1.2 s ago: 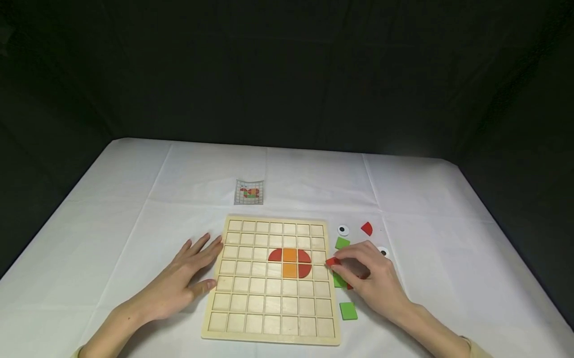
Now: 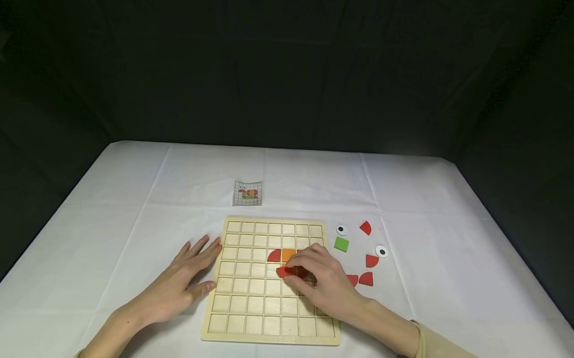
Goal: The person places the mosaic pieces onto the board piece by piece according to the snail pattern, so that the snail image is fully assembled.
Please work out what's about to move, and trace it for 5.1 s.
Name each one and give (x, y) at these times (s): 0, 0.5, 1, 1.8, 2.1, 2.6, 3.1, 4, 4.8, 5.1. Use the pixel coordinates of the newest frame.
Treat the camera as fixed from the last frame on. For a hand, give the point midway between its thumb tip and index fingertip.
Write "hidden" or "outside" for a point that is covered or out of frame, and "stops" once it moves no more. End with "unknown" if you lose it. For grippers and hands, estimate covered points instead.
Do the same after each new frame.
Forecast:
red quarter-circle tile: (366, 278) (366, 278) (366, 278) (366, 278) (366, 278) (367, 279) (369, 278) (317, 288) (306, 287) (304, 288)
right hand: (296, 270) (285, 268) (287, 268) (357, 269) (374, 273) (371, 276) (372, 275) (323, 288) (313, 287) (314, 287)

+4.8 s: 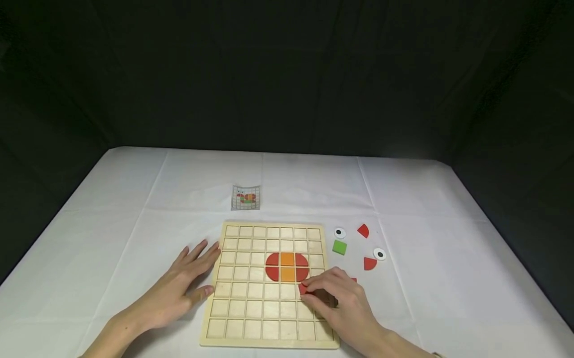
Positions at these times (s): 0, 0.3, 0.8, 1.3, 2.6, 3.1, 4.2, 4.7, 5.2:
green square tile: (339, 247) (339, 247) (339, 247) (339, 247) (339, 248) (317, 272) (290, 291) stops
right hand: (311, 290) (313, 290) (313, 291) (329, 277) (354, 249) (331, 272) (305, 290) (304, 290) (312, 284)

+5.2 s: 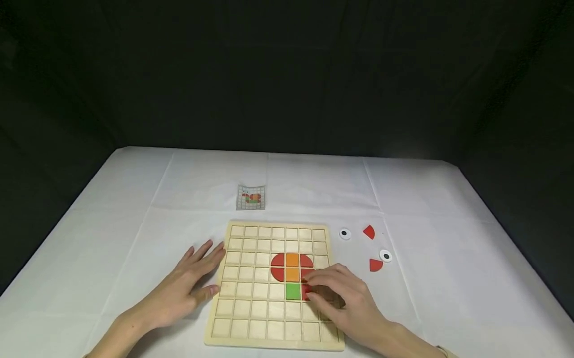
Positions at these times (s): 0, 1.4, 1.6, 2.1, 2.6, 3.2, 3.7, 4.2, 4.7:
green square tile: hidden (345, 283) (345, 282) (334, 286) (318, 290) (297, 292) (288, 293) (279, 294) (276, 292)
right hand: (317, 285) (355, 281) (356, 282) (346, 285) (330, 290) (308, 290) (302, 293) (292, 292) (287, 291)

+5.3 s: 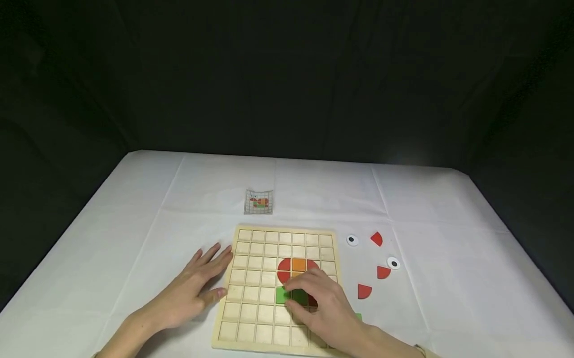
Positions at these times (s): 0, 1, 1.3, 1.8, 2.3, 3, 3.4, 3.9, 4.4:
red quarter-circle tile: (364, 291) (364, 291) (364, 291) (364, 291) (361, 288) (339, 294) (314, 299) (307, 299) (283, 294)
right hand: (294, 292) (360, 307) (370, 306) (377, 289) (367, 286) (348, 292) (322, 299) (318, 296) (294, 294)

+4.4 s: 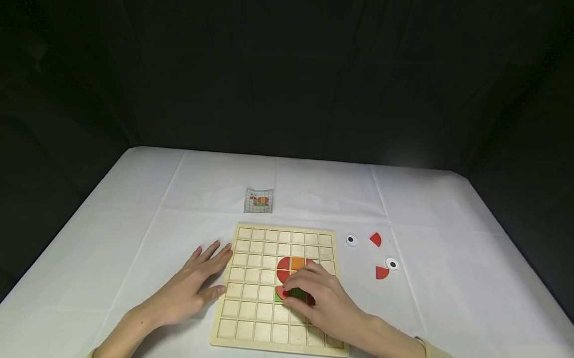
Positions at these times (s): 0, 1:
red quarter-circle tile: (283, 292) (266, 292)
right hand: (293, 292) (277, 289)

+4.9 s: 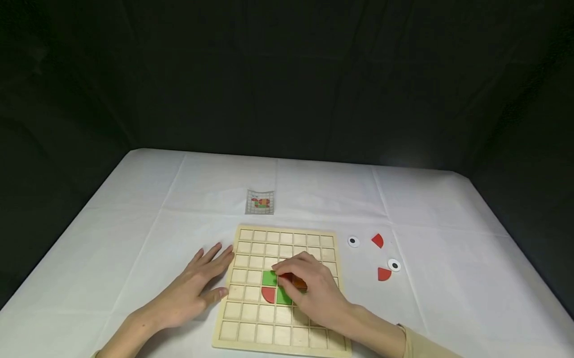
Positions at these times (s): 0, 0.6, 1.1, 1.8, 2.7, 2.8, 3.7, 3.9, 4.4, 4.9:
red quarter-circle tile: (384, 273) (384, 273) (384, 273) (374, 269) (303, 270) (299, 268) (274, 264) stops
right hand: (287, 273) (360, 266) (396, 277) (378, 267) (311, 269) (307, 268) (283, 264) (284, 262) (283, 263) (298, 259)

